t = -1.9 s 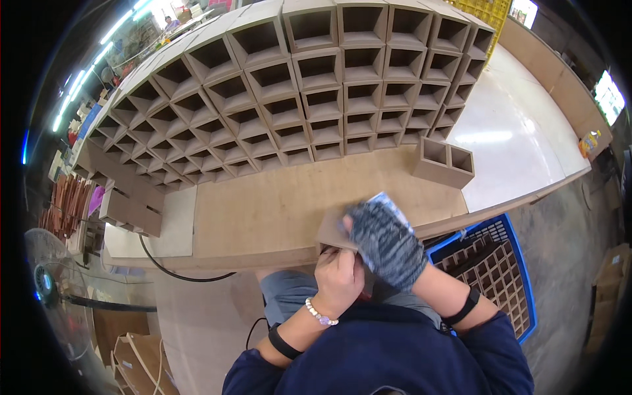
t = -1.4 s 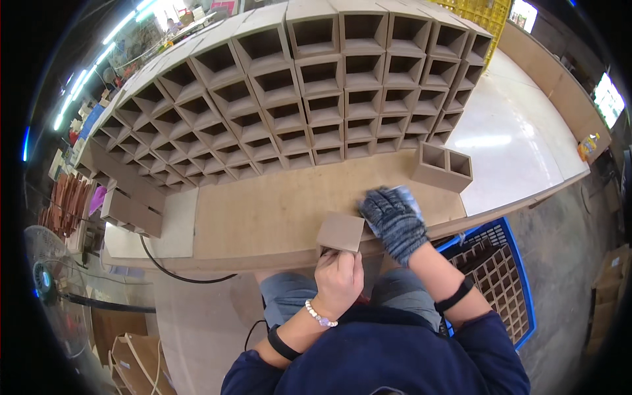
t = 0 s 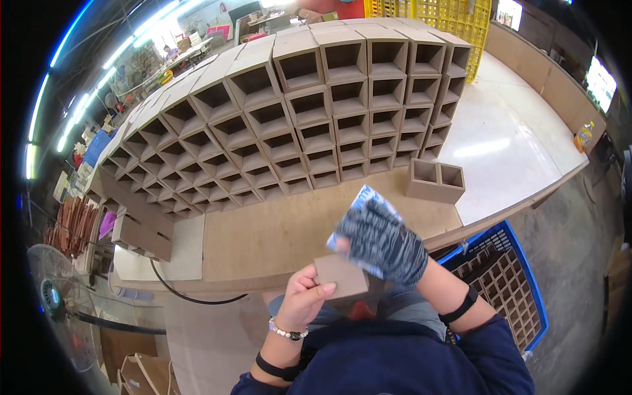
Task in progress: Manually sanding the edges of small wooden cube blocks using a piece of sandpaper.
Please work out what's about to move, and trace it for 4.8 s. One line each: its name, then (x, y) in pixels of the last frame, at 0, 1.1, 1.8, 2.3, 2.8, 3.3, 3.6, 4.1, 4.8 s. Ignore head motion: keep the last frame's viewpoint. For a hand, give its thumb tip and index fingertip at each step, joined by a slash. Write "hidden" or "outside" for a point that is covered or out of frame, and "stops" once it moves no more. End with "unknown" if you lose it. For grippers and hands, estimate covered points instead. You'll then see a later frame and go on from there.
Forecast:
sandpaper sheet: (363, 219) (389, 220) (377, 220) (378, 223) (383, 213) (375, 216) (358, 222) (368, 219) (376, 222)
hollow wooden cube: (341, 276) (342, 265) (336, 249) (329, 262) (347, 279) (346, 281) (338, 275) (334, 269) (333, 271)
left hand: (332, 289)/(338, 263) (343, 283)/(343, 270) (353, 272)/(345, 276) (311, 260)/(321, 253) (320, 268)/(332, 260) (315, 266)/(332, 259) (325, 278)/(330, 257) (316, 279)/(321, 255) (313, 281)/(319, 256)
right hand: (357, 252)/(339, 237) (370, 241)/(361, 221) (355, 241)/(346, 216) (376, 233)/(367, 209) (363, 234)/(350, 216) (361, 245)/(344, 225) (369, 252)/(355, 224) (367, 251)/(351, 229) (366, 241)/(352, 222)

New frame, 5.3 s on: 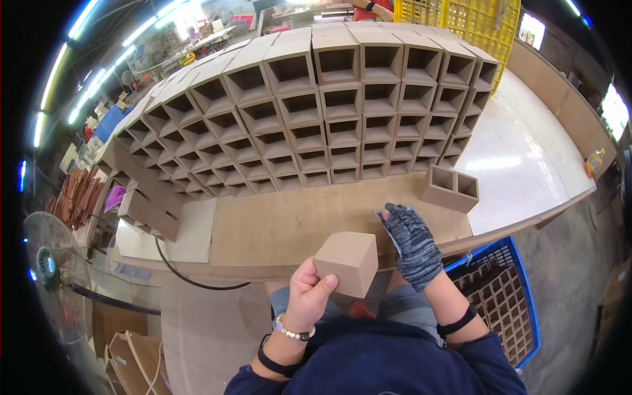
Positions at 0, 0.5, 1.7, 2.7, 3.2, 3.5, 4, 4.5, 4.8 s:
sandpaper sheet: (388, 227) (394, 225) (482, 214) (398, 233) (395, 227) (370, 221) (368, 208) (398, 210) (381, 216)
hollow wooden cube: (347, 263) (349, 258) (424, 184) (434, 185) stops
hollow wooden cube: (134, 205) (134, 205) (134, 205) (136, 210) (251, 218) (326, 239) (342, 235) stops
left hand: (331, 275)/(333, 250) (337, 275)/(338, 256) (438, 200)/(434, 192) (144, 215)/(136, 220) (273, 231)/(268, 244) (350, 252)/(345, 243) (354, 264)/(349, 263) (350, 264)/(344, 266) (343, 259)/(339, 240)
right hand: (390, 235)/(378, 211) (398, 238)/(389, 208) (480, 224)/(487, 203) (410, 239)/(405, 218) (394, 234)/(397, 200) (350, 238)/(344, 220) (364, 228)/(359, 208) (369, 224)/(366, 206) (380, 225)/(373, 202)

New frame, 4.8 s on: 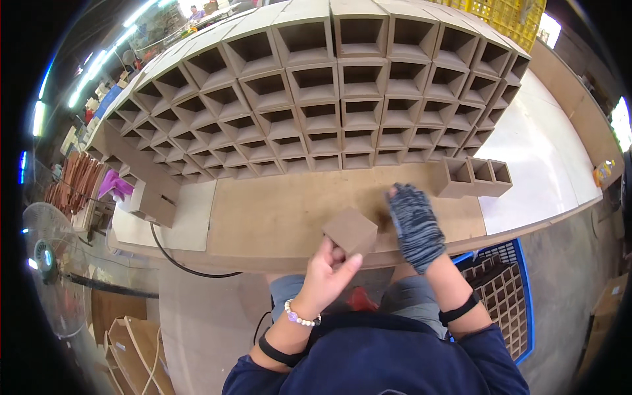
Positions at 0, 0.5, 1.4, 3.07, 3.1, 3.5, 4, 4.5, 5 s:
sandpaper sheet: (395, 207) (397, 209) (399, 214) (411, 219) (410, 219) (410, 215) (385, 235) (404, 208) (394, 226)
hollow wooden cube: (351, 232) (351, 235) (355, 242) (360, 239) (358, 239) (361, 242) (348, 247) (355, 239) (350, 242)
left hand: (353, 254)/(349, 232) (362, 263)/(359, 250) (357, 256)/(355, 246) (367, 273)/(366, 260) (367, 272)/(366, 261) (367, 271)/(365, 257) (364, 274)/(366, 255) (364, 264)/(358, 242) (367, 270)/(364, 249)
right hand: (393, 217)/(387, 191) (376, 232)/(369, 208) (398, 220)/(393, 192) (374, 239)/(371, 210) (370, 246)/(366, 218) (385, 234)/(382, 207) (369, 257)/(364, 224) (402, 224)/(400, 191) (372, 249)/(365, 221)

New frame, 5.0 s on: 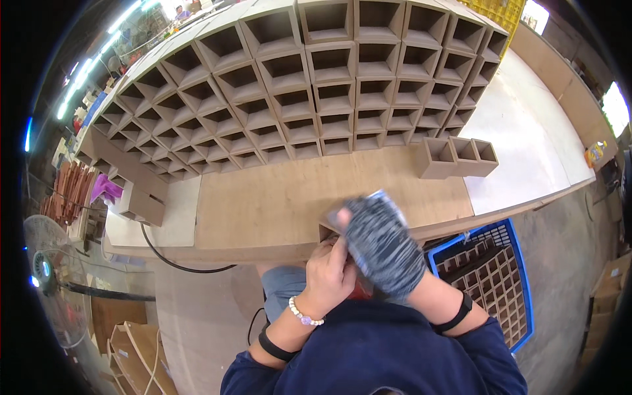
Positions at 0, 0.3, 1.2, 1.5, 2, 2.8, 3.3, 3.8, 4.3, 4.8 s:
sandpaper sheet: (377, 209) (392, 196) (373, 210) (366, 220) (367, 197) (386, 196) (385, 202) (391, 194) (362, 219) (362, 221)
hollow wooden cube: (332, 227) (343, 227) (327, 228) (327, 228) (344, 227) (334, 225) (334, 225) (336, 223) (331, 254) (333, 262)
left hand: (353, 256)/(348, 234) (353, 258)/(346, 235) (351, 253)/(341, 233) (353, 255)/(346, 231) (354, 259)/(349, 236) (341, 253)/(338, 237) (337, 255)/(335, 242) (339, 246)/(334, 236) (313, 231)/(325, 231) (314, 230)/(330, 238)
right hand: (356, 234)/(347, 206) (366, 220)/(357, 194) (356, 237)/(342, 211) (351, 243)/(341, 214) (366, 218)/(359, 195) (390, 211)/(382, 180) (376, 216)/(372, 188) (394, 203)/(388, 174) (352, 260)/(332, 243) (354, 266)/(335, 248)

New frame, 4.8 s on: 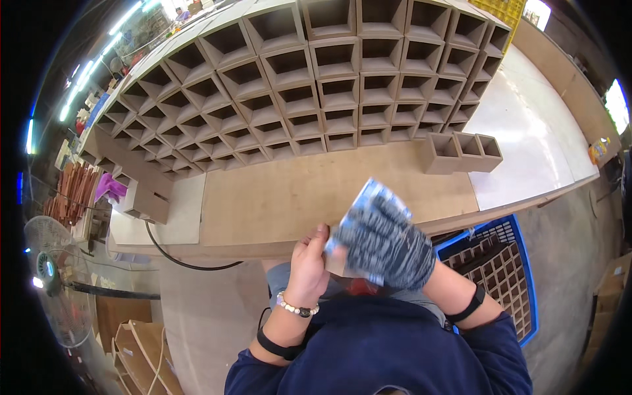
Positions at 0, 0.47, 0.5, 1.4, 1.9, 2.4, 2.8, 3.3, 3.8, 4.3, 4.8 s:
sandpaper sheet: (367, 215) (386, 191) (390, 190) (363, 214) (395, 197) (384, 199) (394, 198) (385, 197) (363, 222) (377, 200) (366, 209)
hollow wooden cube: (339, 257) (350, 257) (353, 259) (329, 240) (337, 229) (335, 233) (339, 238) (348, 242) (343, 241) (332, 237) (328, 241)
left hand: (320, 224)/(336, 232) (319, 222)/(338, 230) (319, 223)/(338, 230) (305, 221)/(316, 224) (305, 220)/(312, 223) (302, 223)/(309, 229) (316, 233)/(319, 236) (332, 244)/(335, 228) (317, 226)/(333, 218) (313, 229)/(315, 235) (313, 234)/(314, 242)
right hand: (360, 260)/(341, 242) (363, 228)/(347, 209) (370, 220)/(355, 200) (353, 234)/(341, 210) (362, 208)/(354, 191) (366, 210)/(357, 189) (374, 209)/(365, 192) (390, 207)/(381, 176) (368, 237)/(356, 202) (369, 221)/(359, 200) (359, 243)/(344, 220)

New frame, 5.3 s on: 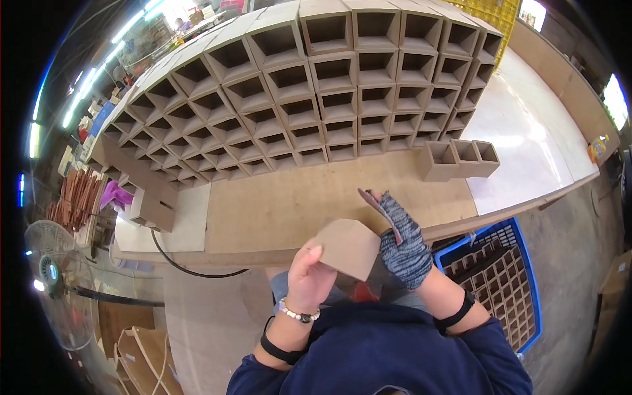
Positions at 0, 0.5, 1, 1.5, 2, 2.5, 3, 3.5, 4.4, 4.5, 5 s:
sandpaper sheet: (380, 212) (368, 223) (362, 228) (368, 219) (386, 210) (448, 225) (451, 236) (418, 227) (400, 203) (367, 206) (365, 223)
hollow wooden cube: (348, 248) (332, 249) (325, 248) (330, 249) (345, 253) (385, 177) (432, 157) stops
hollow wooden cube: (145, 207) (145, 207) (145, 207) (145, 207) (145, 207) (145, 207) (145, 207) (145, 207) (265, 213) (311, 220) (335, 222)
left hand: (316, 250)/(336, 228) (330, 260)/(333, 238) (333, 261)/(331, 238) (331, 270)/(328, 249) (336, 280)/(332, 260) (383, 201)/(381, 192) (435, 175)/(436, 172) (194, 182)/(183, 180) (274, 228)/(271, 219) (319, 237)/(314, 225) (357, 251)/(352, 246)
right hand: (390, 234)/(375, 194) (367, 252)/(349, 227) (356, 258)/(339, 234) (359, 250)/(344, 228) (370, 230)/(360, 206) (449, 236)/(449, 208) (449, 243)/(446, 223) (425, 231)/(421, 212) (394, 211)/(396, 181) (364, 228)/(355, 194) (351, 239)/(343, 217)

